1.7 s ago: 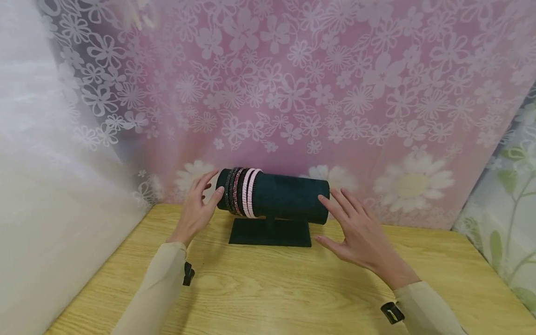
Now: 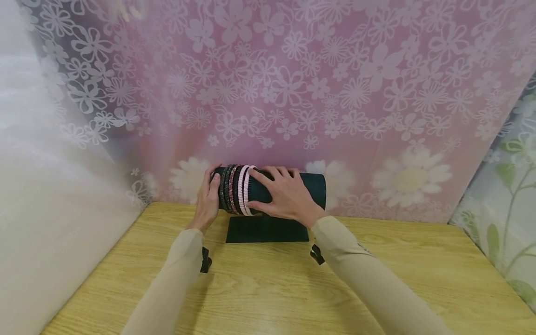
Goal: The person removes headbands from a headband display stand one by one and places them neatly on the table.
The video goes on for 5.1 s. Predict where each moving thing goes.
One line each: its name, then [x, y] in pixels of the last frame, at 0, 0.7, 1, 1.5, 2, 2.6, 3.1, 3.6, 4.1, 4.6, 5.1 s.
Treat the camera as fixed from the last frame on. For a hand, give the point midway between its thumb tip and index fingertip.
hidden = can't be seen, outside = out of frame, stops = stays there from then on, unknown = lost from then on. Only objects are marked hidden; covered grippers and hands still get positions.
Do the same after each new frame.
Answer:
pink headband: [247, 190] [246, 189] [249, 189] [251, 189] [255, 189] [258, 190] [263, 190] [270, 190] [278, 191] [282, 192] [289, 193]
right hand: [255, 187] [254, 183] [256, 180] [256, 182] [261, 183] [263, 184] [268, 183] [274, 184] [282, 185] [287, 185] [293, 186]

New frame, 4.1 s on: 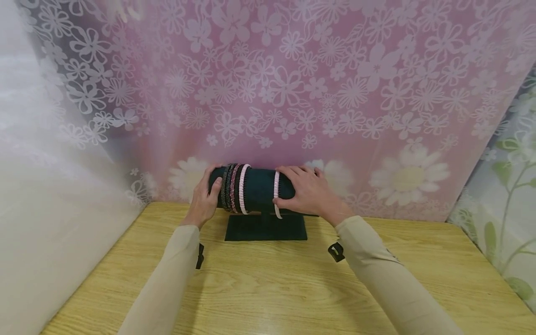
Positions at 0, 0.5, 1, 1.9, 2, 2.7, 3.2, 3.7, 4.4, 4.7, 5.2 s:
pink headband: [276, 191] [281, 192] [287, 192] [295, 193] [296, 193] [302, 193] [308, 192] [311, 192] [313, 192] stops
right hand: [280, 184] [285, 184] [291, 186] [299, 187] [300, 188] [307, 188] [311, 188] [314, 188] [317, 189] [318, 191] [322, 195]

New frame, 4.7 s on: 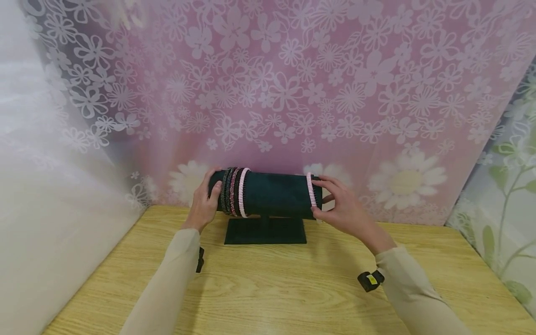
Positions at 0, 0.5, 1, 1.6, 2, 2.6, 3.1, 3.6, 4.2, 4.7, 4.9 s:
pink headband: [312, 195] [316, 194] [321, 192] [337, 198] [347, 205] [369, 218] [387, 225] [402, 234] [418, 240] [425, 241] [429, 242]
right hand: [317, 194] [321, 198] [327, 200] [346, 208] [354, 215] [376, 228] [393, 237] [407, 245] [421, 251] [430, 252] [433, 252]

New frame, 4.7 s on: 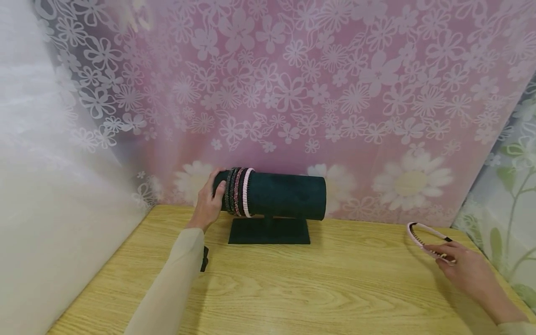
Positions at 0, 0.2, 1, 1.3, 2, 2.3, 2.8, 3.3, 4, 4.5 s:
pink headband: [430, 243] [435, 244] [445, 245] [446, 247] stops
right hand: [435, 254] [439, 254] [450, 258] [451, 262] [447, 254] [440, 248] [420, 236] [399, 229] [370, 217] [354, 213]

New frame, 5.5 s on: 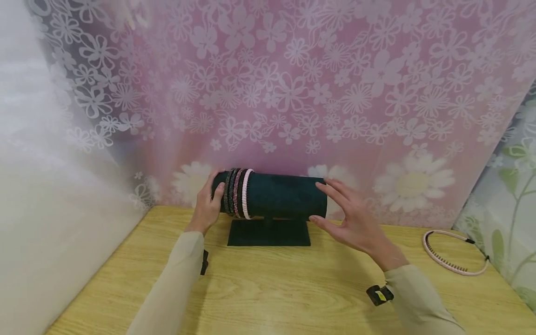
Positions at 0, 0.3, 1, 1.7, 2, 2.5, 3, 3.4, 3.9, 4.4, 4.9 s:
right hand: [321, 204] [314, 203] [296, 197] [276, 193] [268, 189] [259, 188] [252, 188] [252, 188] [256, 184] stops

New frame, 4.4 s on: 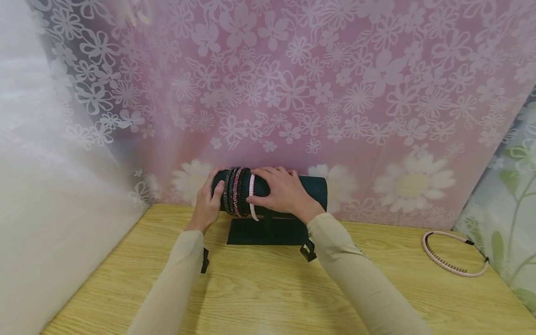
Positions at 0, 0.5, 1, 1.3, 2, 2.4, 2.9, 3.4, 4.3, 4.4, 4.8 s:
pink headband: [251, 194] [254, 193] [257, 193] [258, 193] [265, 194] [269, 194] [273, 195] [279, 196] [288, 196] [289, 196] [293, 197]
right hand: [255, 185] [258, 185] [261, 185] [261, 185] [269, 187] [272, 187] [277, 188] [282, 189] [292, 191] [293, 191] [297, 192]

